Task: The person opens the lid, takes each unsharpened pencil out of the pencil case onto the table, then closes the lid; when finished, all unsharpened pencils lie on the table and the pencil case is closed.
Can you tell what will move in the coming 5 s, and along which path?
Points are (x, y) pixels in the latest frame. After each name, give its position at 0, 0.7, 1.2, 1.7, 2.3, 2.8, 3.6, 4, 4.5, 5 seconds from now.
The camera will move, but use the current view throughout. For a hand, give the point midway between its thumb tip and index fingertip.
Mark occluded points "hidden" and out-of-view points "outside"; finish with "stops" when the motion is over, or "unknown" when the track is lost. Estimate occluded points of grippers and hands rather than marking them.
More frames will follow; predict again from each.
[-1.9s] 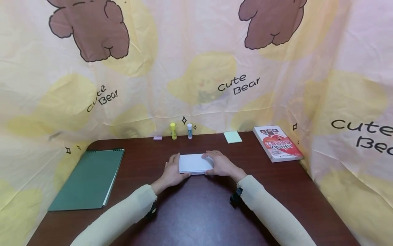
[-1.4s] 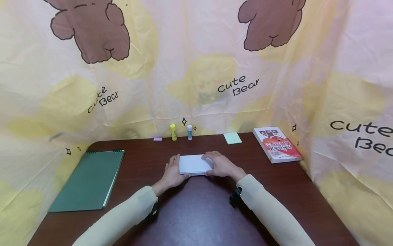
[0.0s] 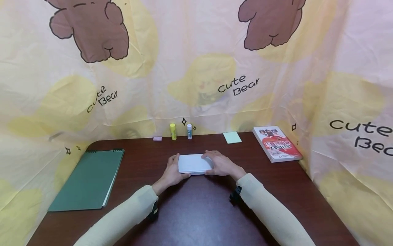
right hand: (206, 166) (206, 165) (207, 164) (210, 162) (212, 156) (214, 152) (224, 151) (220, 157) (216, 160) (215, 160)

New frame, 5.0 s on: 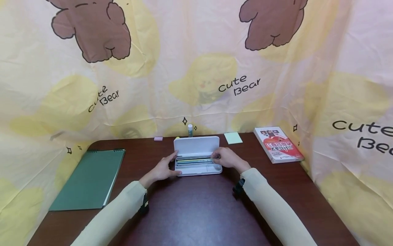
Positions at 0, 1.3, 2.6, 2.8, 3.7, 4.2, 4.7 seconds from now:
teal pencil: (196, 160) (204, 157) (239, 156) stops
right hand: (215, 160) (224, 156) (256, 156) (256, 157) (237, 155) (221, 158) (215, 162)

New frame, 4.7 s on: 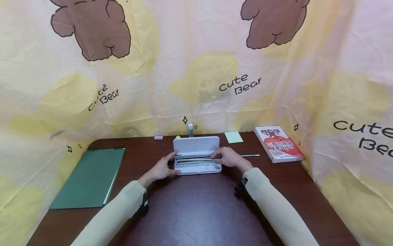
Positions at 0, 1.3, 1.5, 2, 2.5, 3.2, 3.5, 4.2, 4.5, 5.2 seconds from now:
pale yellow pencil: (196, 159) (200, 162) (203, 160) (217, 156) (233, 156) (240, 159) stops
right hand: (216, 160) (218, 160) (222, 159) (235, 156) (252, 156) (257, 158) (255, 157) (240, 154) (230, 156) (215, 161)

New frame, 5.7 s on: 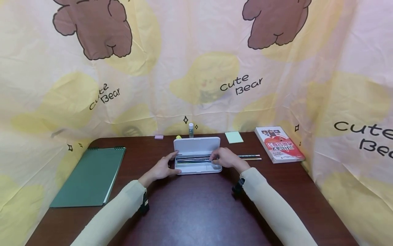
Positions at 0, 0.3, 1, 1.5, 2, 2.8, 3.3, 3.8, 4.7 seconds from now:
dark blue pencil: (196, 161) (196, 162) (206, 158) (223, 157) (236, 157) (241, 161) stops
right hand: (215, 163) (215, 163) (225, 158) (242, 156) (255, 159) (258, 160) (254, 158) (237, 156) (216, 161)

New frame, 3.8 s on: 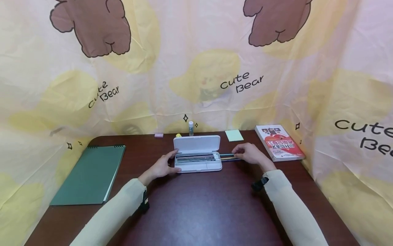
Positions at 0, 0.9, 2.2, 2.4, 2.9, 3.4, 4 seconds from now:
dark striped pencil: hidden hidden (196, 160) (198, 158) (210, 156) (227, 156) (238, 159)
right hand: (237, 155) (215, 160) (215, 160) (218, 158) (229, 156) (246, 157) (257, 159)

